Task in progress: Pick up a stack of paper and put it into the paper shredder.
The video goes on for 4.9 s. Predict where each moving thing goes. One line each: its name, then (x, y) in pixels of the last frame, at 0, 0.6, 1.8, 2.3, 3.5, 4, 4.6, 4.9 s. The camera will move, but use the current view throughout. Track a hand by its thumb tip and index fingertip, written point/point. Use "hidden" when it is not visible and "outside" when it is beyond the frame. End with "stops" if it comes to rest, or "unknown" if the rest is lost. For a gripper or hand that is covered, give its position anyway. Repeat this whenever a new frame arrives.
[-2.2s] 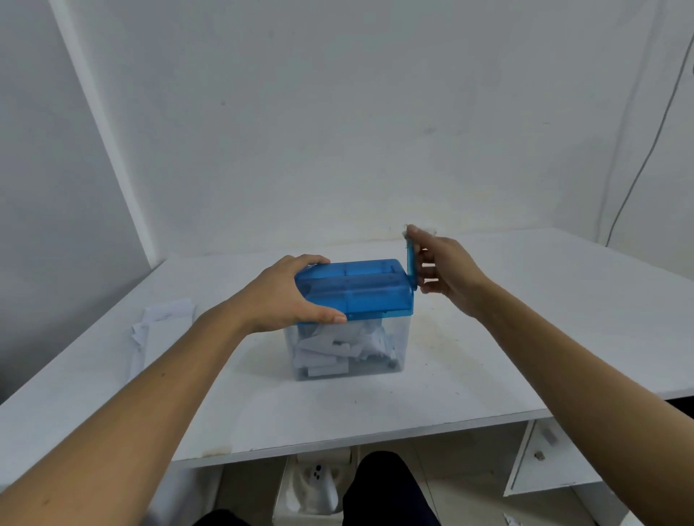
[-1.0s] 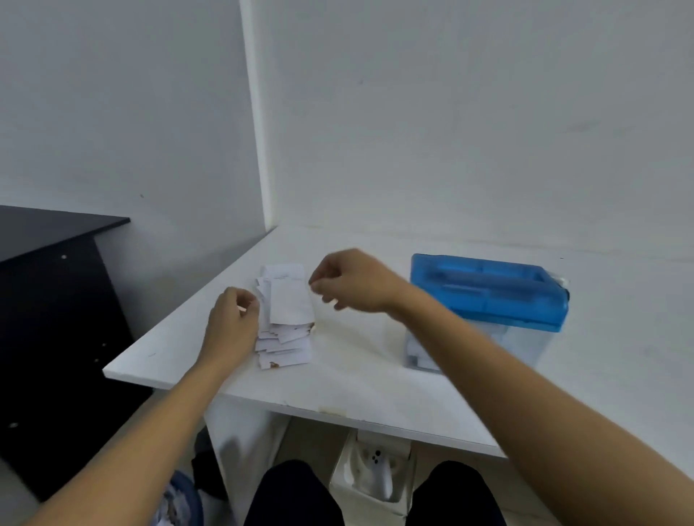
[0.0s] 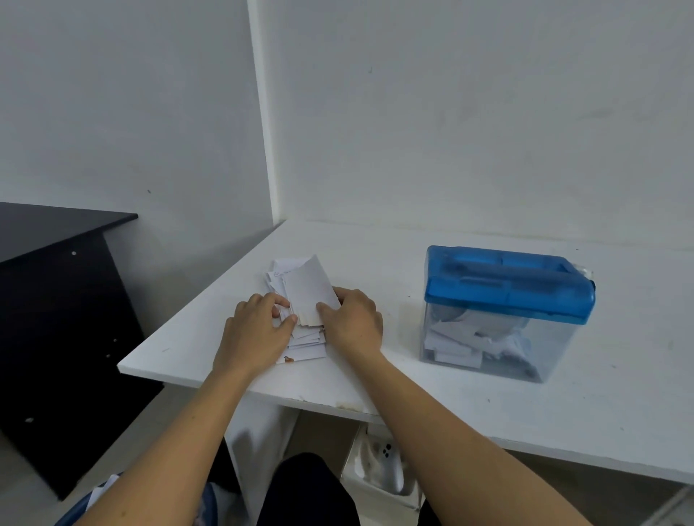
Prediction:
stack of white paper slips: (310, 291) (320, 279) (324, 283) (331, 291) (417, 176) (605, 178) (587, 201) (590, 199)
left hand: (292, 311)/(288, 304) (293, 312)/(288, 304) (313, 318)/(305, 305) (310, 319)/(309, 315) (394, 200)/(398, 195) (528, 231)/(527, 224) (520, 252)/(509, 242) (521, 253)/(508, 242)
right hand: (320, 301)/(320, 296) (332, 296)/(335, 294) (336, 297)/(342, 290) (344, 301)/(346, 289) (412, 219)/(400, 196) (556, 223)/(548, 207) (550, 234)/(540, 216) (540, 242)/(537, 220)

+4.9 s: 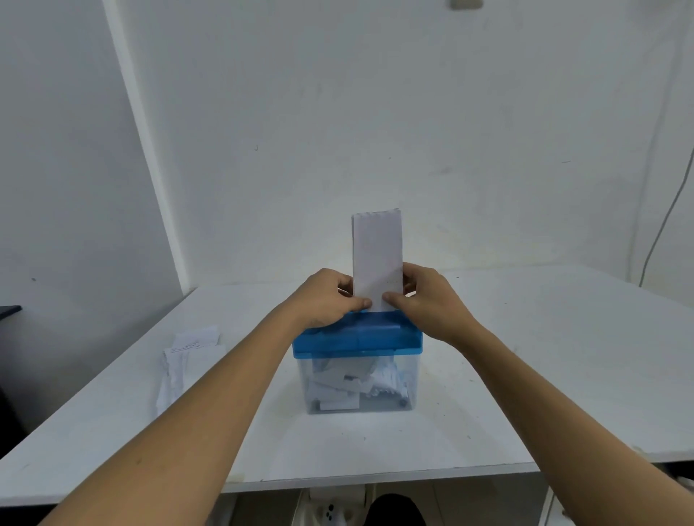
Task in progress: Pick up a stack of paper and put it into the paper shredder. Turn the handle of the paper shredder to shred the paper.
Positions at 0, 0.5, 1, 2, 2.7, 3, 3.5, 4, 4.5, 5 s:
blue shredder crank handle: hidden hidden (422, 319) (422, 353) (432, 319) (433, 320) (436, 353) (437, 319) (436, 333) (437, 362)
stack of white paper slips: (377, 260) (372, 262) (368, 269) (368, 304) stops
left hand: (371, 299)/(366, 290) (372, 300)/(365, 291) (369, 301)/(364, 291) (405, 335)/(377, 306) (413, 341)/(378, 308) (412, 342)/(385, 312) (411, 339)/(373, 318) (414, 343)/(371, 318) (406, 346)/(379, 314) (403, 343)/(380, 309)
right hand: (383, 288)/(382, 269) (380, 296)/(380, 272) (427, 335)/(404, 298) (419, 387)/(419, 378) (422, 299)/(449, 316) (411, 294)/(426, 302) (433, 345)/(425, 370) (436, 292)/(461, 324) (425, 302)/(429, 321) (440, 358)/(438, 389)

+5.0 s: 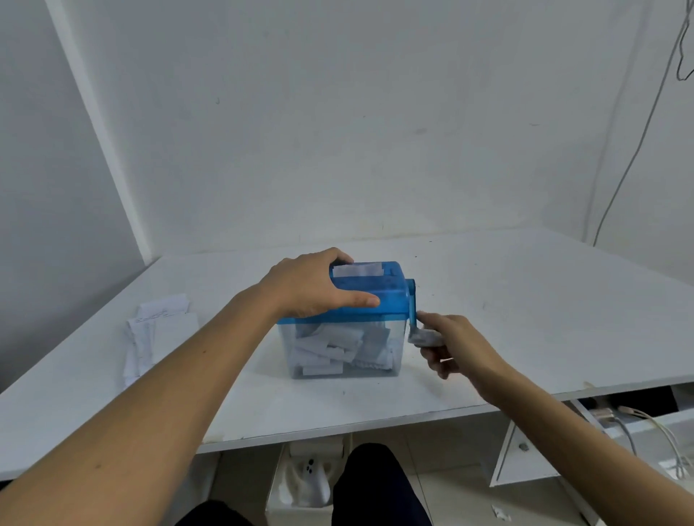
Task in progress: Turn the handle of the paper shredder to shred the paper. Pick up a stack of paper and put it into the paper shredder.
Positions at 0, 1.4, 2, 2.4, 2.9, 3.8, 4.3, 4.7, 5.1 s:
blue shredder crank handle: (413, 317) (405, 273) (393, 293) (396, 293) (389, 300) stops
stack of white paper slips: (173, 334) (173, 334) (173, 334) (173, 334) (173, 334) (171, 333) (173, 317) (174, 307) (214, 217)
left hand: (381, 298)/(357, 268) (374, 296)/(351, 264) (364, 279)/(339, 245) (285, 272)/(279, 257) (176, 340)/(142, 338) (171, 349)/(151, 351) (158, 335)/(158, 339) (161, 331)/(165, 340) (223, 255)/(232, 250)
right hand: (416, 313)/(414, 342) (402, 257)/(405, 277) (401, 294)/(394, 303) (402, 295)/(396, 298) (302, 266)/(293, 254) (182, 346)/(197, 333) (184, 341)/(189, 349) (200, 329)/(194, 336) (245, 245)/(242, 262)

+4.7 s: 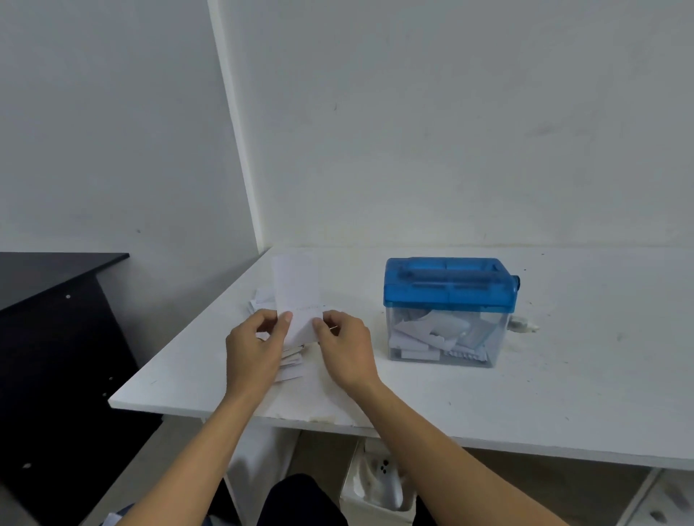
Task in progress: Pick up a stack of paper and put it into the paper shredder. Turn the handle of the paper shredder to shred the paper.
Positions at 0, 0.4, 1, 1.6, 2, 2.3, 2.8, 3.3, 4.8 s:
blue shredder crank handle: (515, 312) (515, 312) (515, 312) (515, 312) (515, 312) (519, 298) (524, 297) (533, 271) (549, 272)
stack of white paper slips: (298, 295) (351, 216) (434, 217) (437, 222) (438, 224) (445, 225) (454, 224) (464, 245) (464, 245)
left hand: (287, 314)/(289, 322) (349, 253)/(356, 248) (419, 247)/(416, 241) (421, 252)/(418, 247) (420, 255)/(417, 254) (418, 255)/(415, 255) (443, 259)/(409, 250) (453, 268)/(412, 252) (465, 286)/(422, 256)
right hand: (317, 317)/(311, 323) (372, 245)/(367, 260) (440, 243)/(439, 251) (438, 249)/(436, 255) (496, 238)/(488, 230) (509, 348)/(492, 302) (518, 319)/(526, 320) (509, 252)/(541, 265) (540, 233)/(555, 238)

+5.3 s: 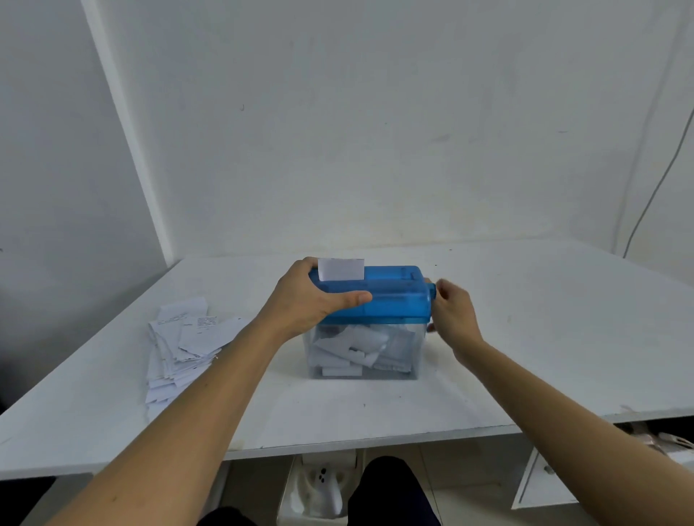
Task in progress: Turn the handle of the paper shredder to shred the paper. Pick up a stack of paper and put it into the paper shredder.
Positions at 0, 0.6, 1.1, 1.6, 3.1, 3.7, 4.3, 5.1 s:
blue shredder crank handle: (432, 293) (438, 275) (430, 289) (434, 312) stops
uneven stack of white paper slips: (208, 335) (208, 335) (208, 335) (208, 335) (215, 335) (208, 336) (209, 334) (205, 319)
left hand: (370, 292)/(335, 263) (368, 294)/(332, 262) (366, 296)/(332, 261) (368, 294)/(331, 262) (194, 350)/(194, 336) (191, 353)/(185, 341) (205, 353)/(191, 332) (194, 342)/(186, 354)
right hand: (425, 282)/(422, 301) (436, 247)/(440, 277) (416, 275)/(417, 284) (420, 269)/(416, 278) (214, 343)/(233, 320) (221, 352)/(222, 313) (222, 353)/(233, 306) (218, 326)/(223, 325)

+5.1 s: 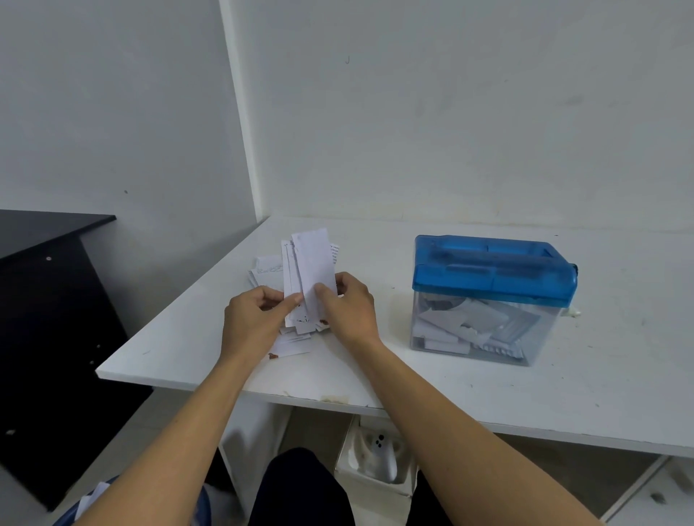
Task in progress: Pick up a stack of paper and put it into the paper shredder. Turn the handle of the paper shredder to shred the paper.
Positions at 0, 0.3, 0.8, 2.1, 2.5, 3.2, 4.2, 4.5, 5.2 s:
blue shredder crank handle: (570, 300) (570, 300) (570, 300) hidden hidden (571, 292) (590, 272) (600, 255) (562, 292)
uneven stack of white paper slips: (313, 273) (323, 267) (321, 264) (473, 193) (480, 197) (477, 197) (478, 198) (476, 207) (476, 207)
left hand: (299, 293)/(290, 304) (296, 294)/(283, 302) (294, 282)/(300, 297) (445, 230)/(448, 216) (455, 226)/(452, 218) (455, 227)/(454, 221) (511, 249)/(460, 231) (510, 249)/(456, 229) (511, 257)/(454, 231)
right hand: (321, 281)/(323, 282) (335, 279)/(333, 280) (337, 274)/(333, 273) (485, 217)/(479, 229) (484, 225)/(480, 235) (576, 319)/(552, 280) (573, 294)/(605, 294) (588, 239)/(589, 226) (548, 285)/(533, 295)

